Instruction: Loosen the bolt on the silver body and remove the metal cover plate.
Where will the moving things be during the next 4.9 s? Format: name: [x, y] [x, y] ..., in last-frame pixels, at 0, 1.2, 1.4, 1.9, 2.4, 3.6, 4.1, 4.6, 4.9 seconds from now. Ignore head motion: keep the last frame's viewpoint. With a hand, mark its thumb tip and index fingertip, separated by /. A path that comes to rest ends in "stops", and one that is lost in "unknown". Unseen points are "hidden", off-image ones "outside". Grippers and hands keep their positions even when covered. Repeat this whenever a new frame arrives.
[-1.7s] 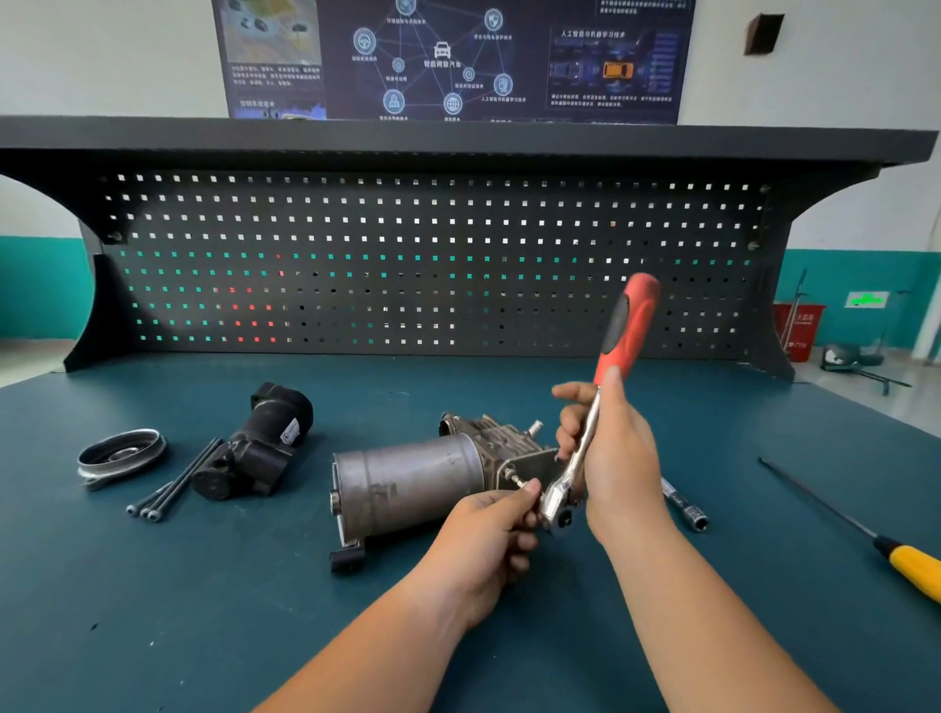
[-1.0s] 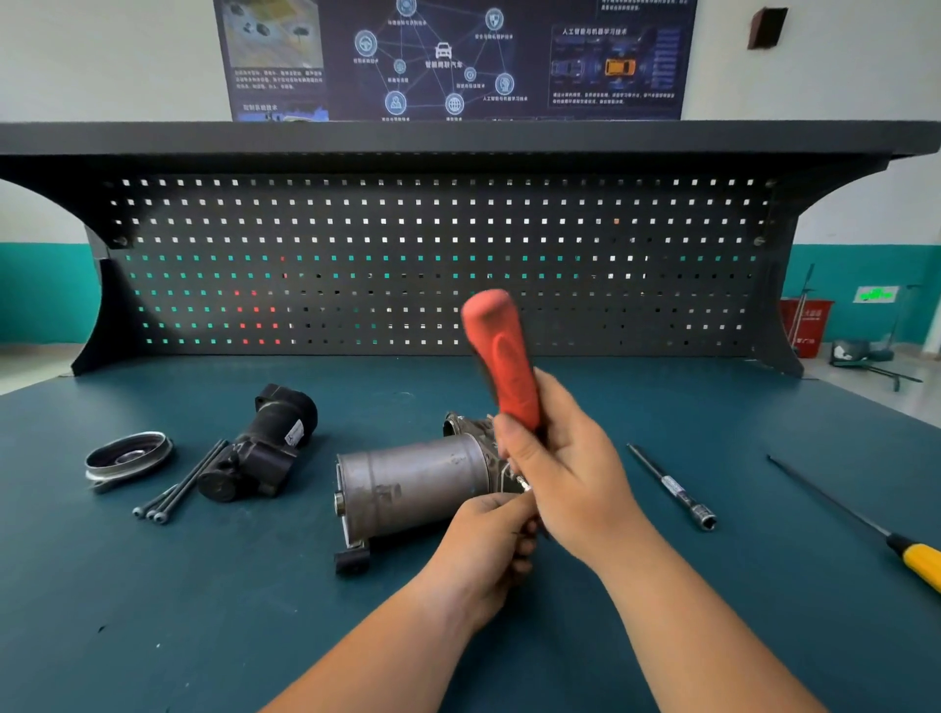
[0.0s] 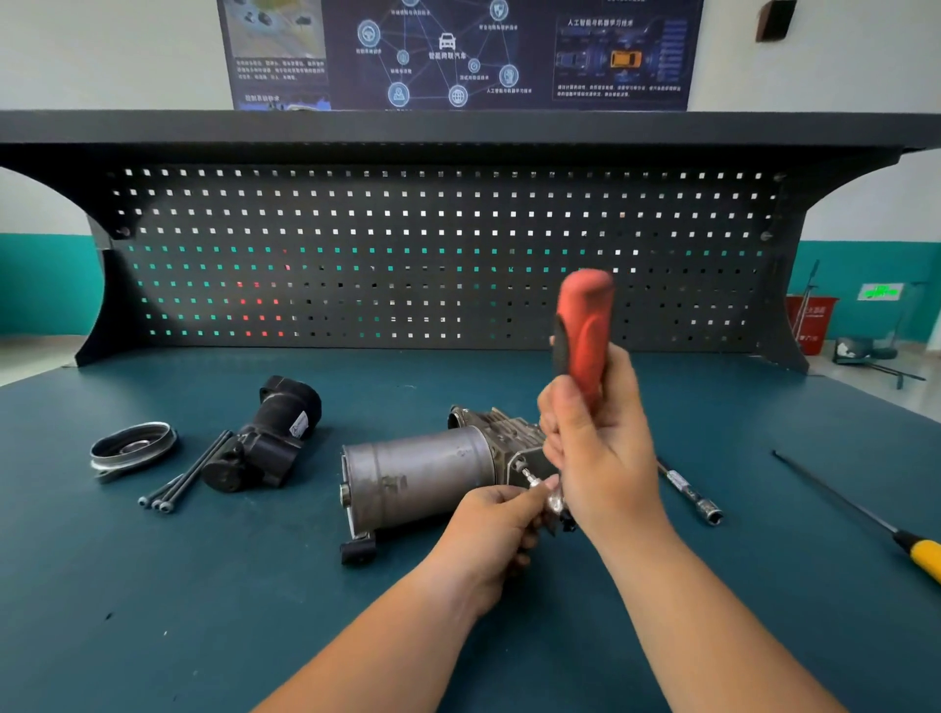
red-handled ratchet wrench: [582, 379] [646, 434] [643, 449] [607, 363] [562, 370] [639, 464] [626, 372] [621, 374] [637, 463]
left hand: [558, 483]/[548, 531] [558, 503]/[565, 481] [559, 492]/[559, 472] [562, 501]/[557, 491] [556, 492]/[551, 482] [556, 492]/[566, 477] [500, 470]/[515, 460] [561, 476]/[560, 532] [551, 472]/[533, 510]
right hand: [560, 373]/[562, 342] [673, 390]/[652, 396] [674, 404]/[657, 406] [577, 342]/[574, 325] [531, 368]/[528, 342] [671, 407]/[662, 423] [599, 346]/[598, 332] [588, 351]/[588, 340] [671, 404]/[661, 416]

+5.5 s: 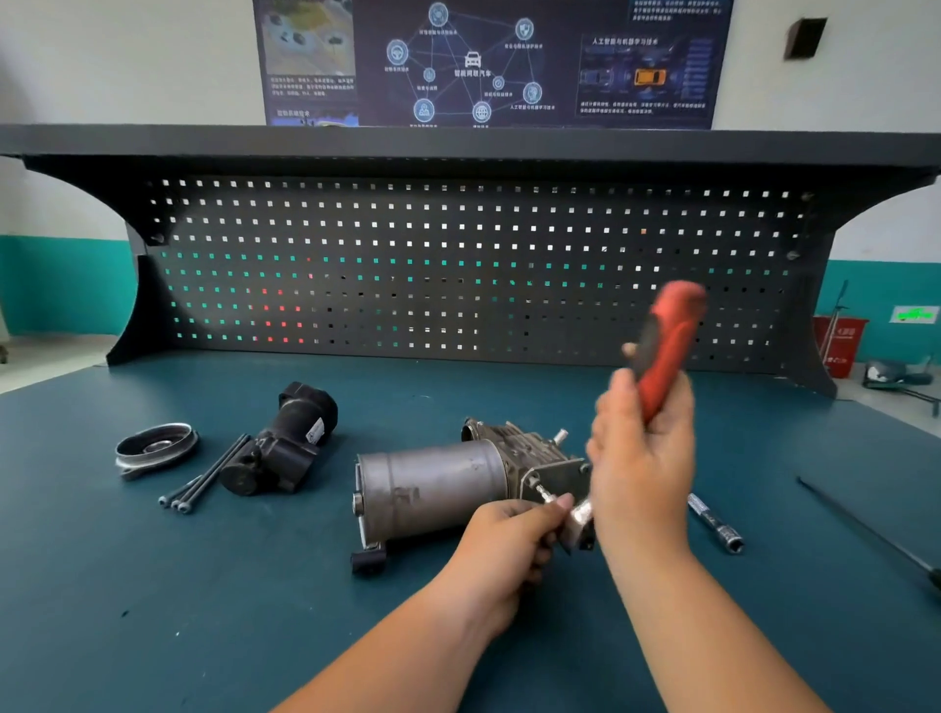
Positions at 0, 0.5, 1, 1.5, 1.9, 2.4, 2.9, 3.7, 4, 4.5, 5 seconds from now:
red-handled ratchet wrench: [648, 397] [677, 412] [648, 491] [671, 402] [659, 468] [655, 466] [626, 402] [639, 399] [641, 399] [682, 406] [679, 427]
left hand: [571, 505]/[555, 537] [576, 481]/[546, 527] [566, 491]/[551, 519] [574, 491]/[544, 526] [569, 497]/[556, 531] [571, 488]/[558, 538] [576, 495]/[562, 546] [578, 492]/[559, 534] [572, 497]/[560, 541] stops
right hand: [615, 364]/[621, 356] [672, 371]/[664, 385] [688, 431]/[675, 447] [655, 365]/[647, 379] [695, 412]/[677, 424] [683, 400]/[671, 413] [602, 383]/[608, 361] [612, 373]/[617, 357] [607, 374]/[613, 360] [671, 369]/[661, 377] [675, 381]/[665, 388]

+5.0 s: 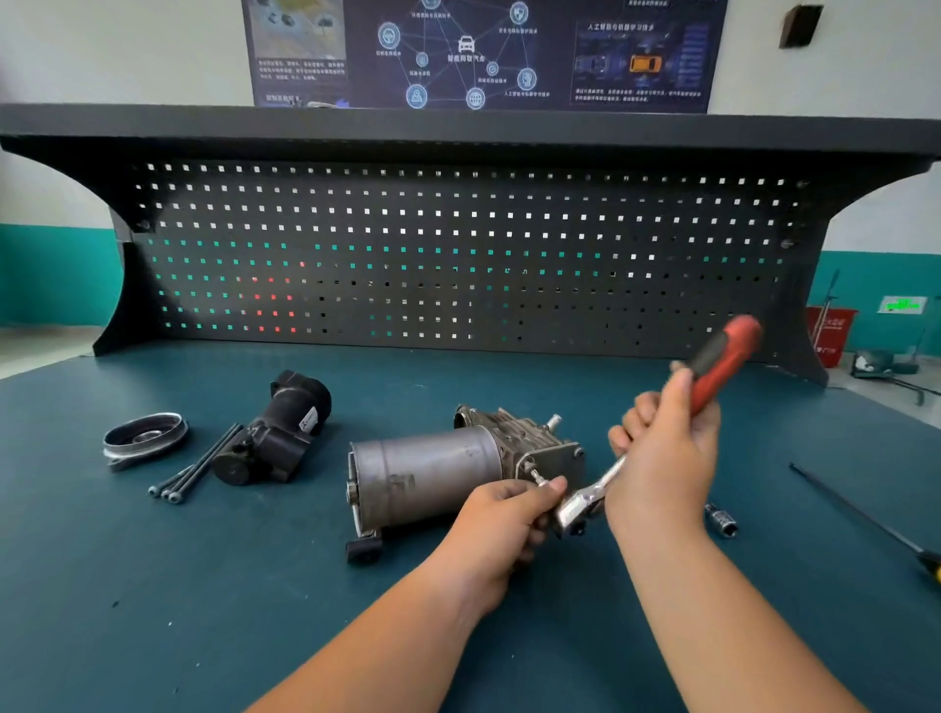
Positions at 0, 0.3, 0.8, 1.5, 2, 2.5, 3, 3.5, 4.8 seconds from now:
red-handled ratchet wrench: [676, 412] [655, 450] [626, 389] [647, 389] [640, 478] [595, 380] [651, 455] [628, 381] [652, 453]
right hand: [672, 366]/[663, 373] [693, 393]/[676, 402] [588, 374]/[595, 352] [628, 365]/[628, 355] [672, 427]/[660, 441] [564, 367]/[573, 348] [685, 399]/[673, 411] [596, 362]/[600, 345] [687, 393]/[675, 405]

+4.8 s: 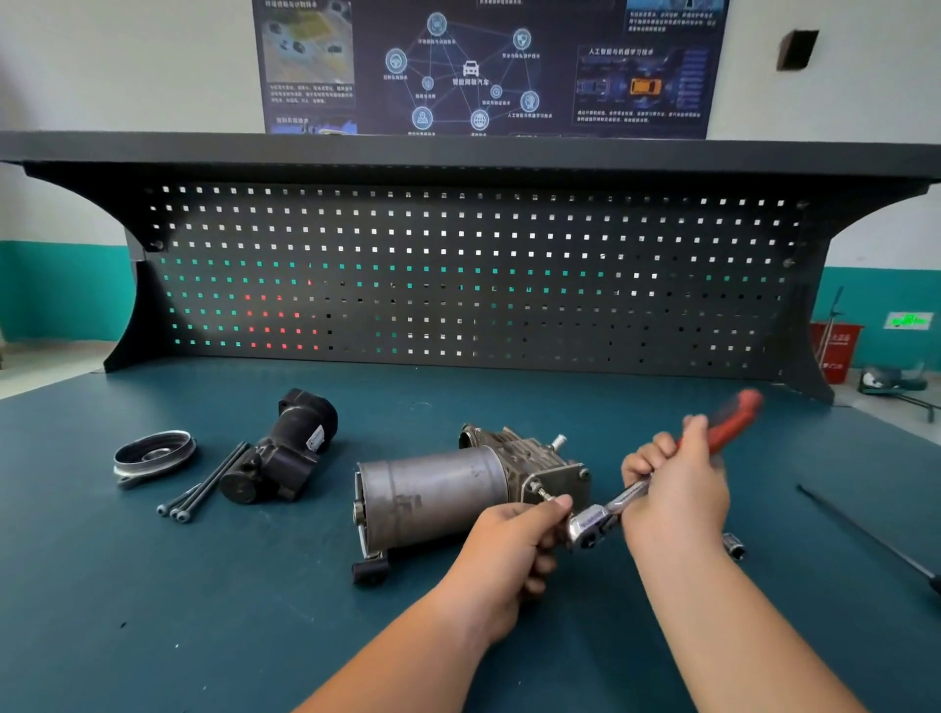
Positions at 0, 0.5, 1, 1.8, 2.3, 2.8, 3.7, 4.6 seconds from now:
red-handled ratchet wrench: [657, 475] [651, 477] [660, 408] [665, 407] [654, 473] [562, 427] [585, 412] [513, 437]
left hand: [572, 497]/[544, 534] [573, 492]/[555, 548] [579, 496]/[551, 553] [584, 493]/[554, 550] [571, 496]/[545, 543] [570, 532]/[560, 543] [565, 525]/[559, 549] [563, 512]/[587, 525]
right hand: [692, 415]/[679, 427] [681, 412]/[671, 427] [638, 380]/[636, 373] [643, 377]/[641, 378] [681, 409]/[672, 420] [529, 430]/[540, 390] [553, 413]/[566, 372] [481, 451]/[485, 389]

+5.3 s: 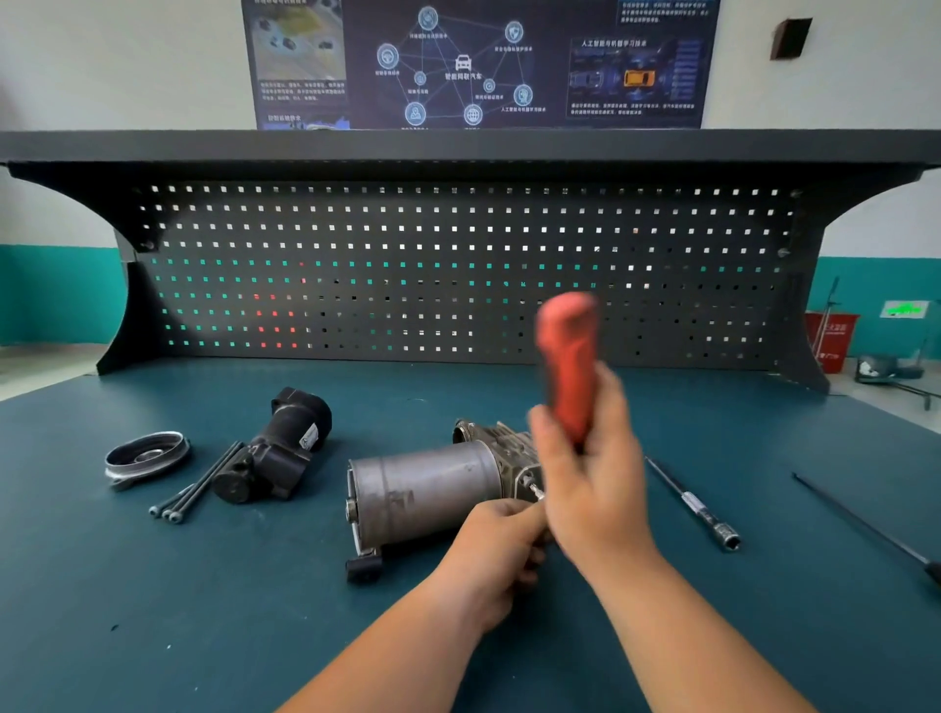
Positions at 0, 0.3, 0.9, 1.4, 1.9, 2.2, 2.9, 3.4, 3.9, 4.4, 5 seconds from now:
red-handled ratchet wrench: [570, 406] [618, 390] [528, 422] [639, 482] [484, 437] [641, 470] [552, 402] [661, 425] [598, 385] [575, 402] [629, 488]
left hand: [567, 514]/[559, 536] [564, 505]/[540, 531] [584, 503]/[579, 509] [568, 487]/[551, 535] [540, 428]/[548, 413] [565, 485]/[549, 536] [565, 511]/[554, 533] [568, 493]/[551, 528] [573, 504]/[551, 539] [577, 506]/[560, 531] [557, 486]/[544, 518]
right hand: [538, 401]/[554, 355] [578, 369]/[591, 352] [497, 425]/[507, 371] [672, 418]/[661, 431] [450, 461]/[453, 394] [675, 403]/[664, 417] [508, 409]/[523, 369] [670, 376]/[661, 381] [556, 367]/[565, 352] [540, 393]/[553, 348] [664, 429]/[652, 438]

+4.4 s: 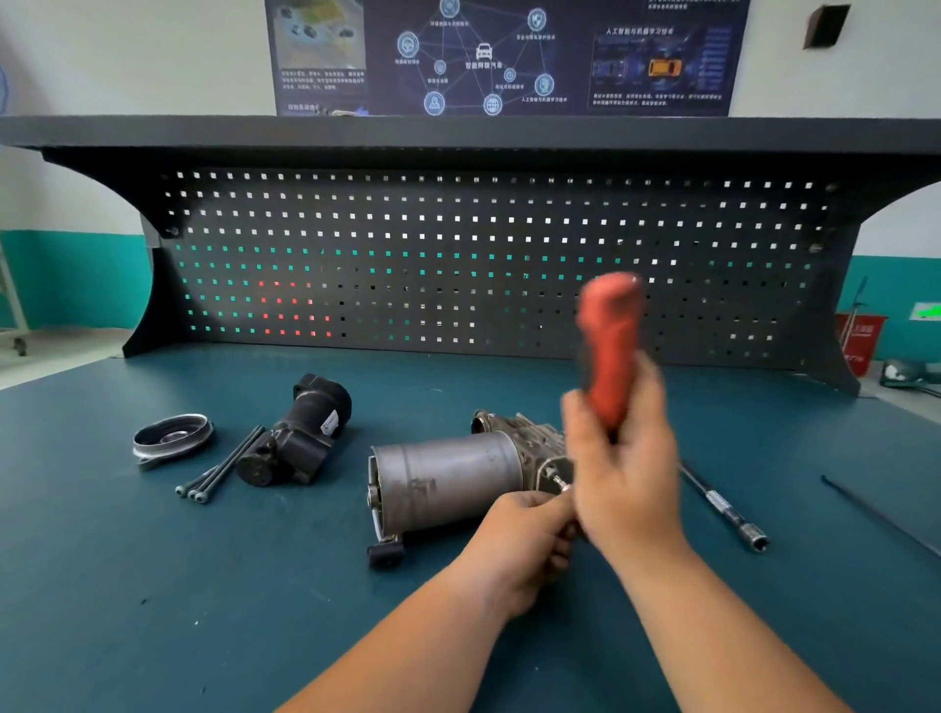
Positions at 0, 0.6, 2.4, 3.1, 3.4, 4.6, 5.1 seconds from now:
red-handled ratchet wrench: [609, 394] [654, 485] [662, 478] [565, 406] [658, 483] [697, 398] [674, 390]
left hand: [602, 501]/[585, 525] [582, 480]/[569, 512] [588, 474]/[571, 529] [567, 510]/[569, 520] [590, 482]/[579, 521] [582, 481]/[574, 515] [595, 486]/[581, 531]
right hand: [573, 383]/[587, 338] [692, 426]/[680, 435] [703, 415]/[680, 430] [520, 415]/[521, 406] [697, 417]/[678, 430] [672, 360]/[658, 377] [653, 357]/[645, 365]

